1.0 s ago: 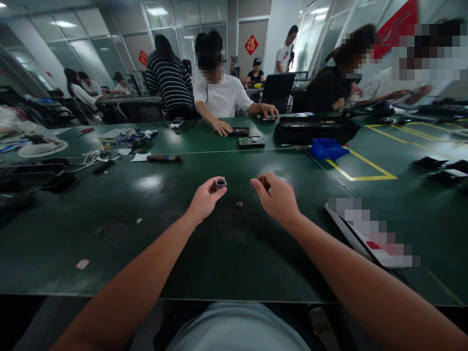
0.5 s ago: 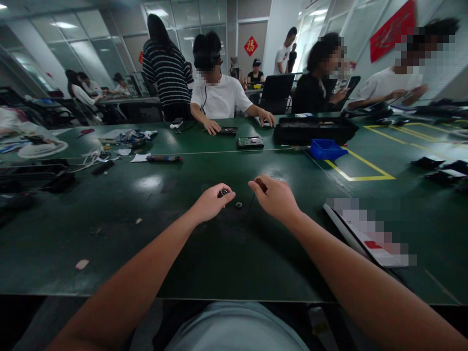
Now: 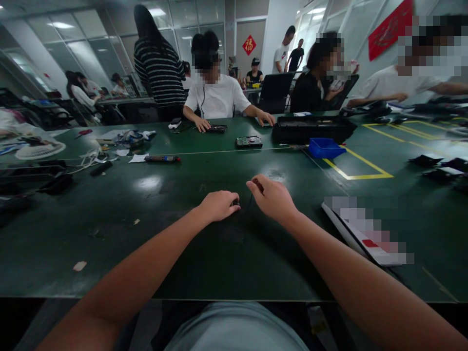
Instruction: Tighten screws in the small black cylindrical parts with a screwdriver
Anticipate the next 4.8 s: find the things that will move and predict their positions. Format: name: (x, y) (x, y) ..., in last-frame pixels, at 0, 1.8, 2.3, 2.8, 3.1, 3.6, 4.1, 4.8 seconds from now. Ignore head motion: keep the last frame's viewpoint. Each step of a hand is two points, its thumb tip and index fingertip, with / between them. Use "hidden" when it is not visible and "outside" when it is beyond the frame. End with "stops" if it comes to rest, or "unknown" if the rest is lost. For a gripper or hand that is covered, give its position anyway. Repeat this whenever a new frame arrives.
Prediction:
black cylindrical part with silver rim: hidden hidden hidden (73, 200) (147, 183) (229, 199) (227, 199) (224, 196)

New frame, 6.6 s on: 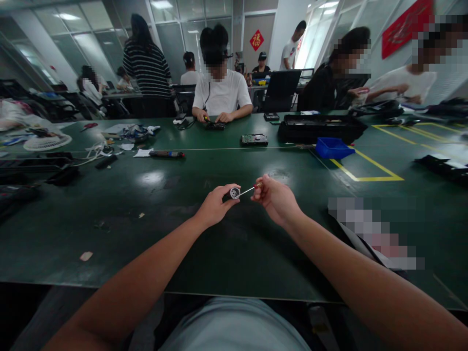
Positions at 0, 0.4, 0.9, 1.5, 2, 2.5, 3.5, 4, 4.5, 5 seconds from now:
right hand: (264, 172)/(258, 181) (265, 174)/(260, 178) (255, 181)/(259, 192) (257, 188)/(252, 180) (255, 184)/(250, 176) (255, 184)/(247, 178) (255, 185)/(245, 183) (256, 185)/(252, 169) (257, 182)/(251, 182) (265, 173)/(260, 176)

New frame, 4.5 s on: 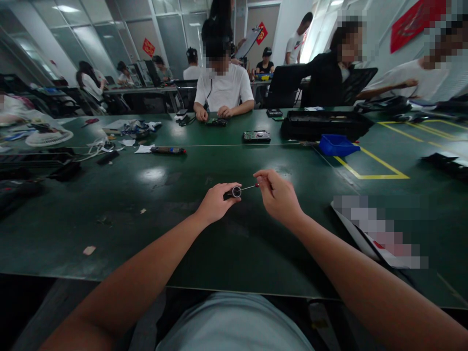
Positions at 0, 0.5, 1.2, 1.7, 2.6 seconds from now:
black cylindrical part with silver rim: (234, 192) (233, 191) (234, 193) (233, 193) (230, 184)
small round insert: hidden hidden hidden (243, 191) (248, 199)
left hand: (240, 199)/(242, 186) (239, 197)/(241, 183) (240, 200)/(241, 184) (240, 200)/(240, 186) (246, 188)/(239, 188)
right hand: (260, 179)/(253, 178) (267, 170)/(263, 172) (260, 180)/(254, 177) (262, 179)/(255, 176) (267, 179)/(261, 180)

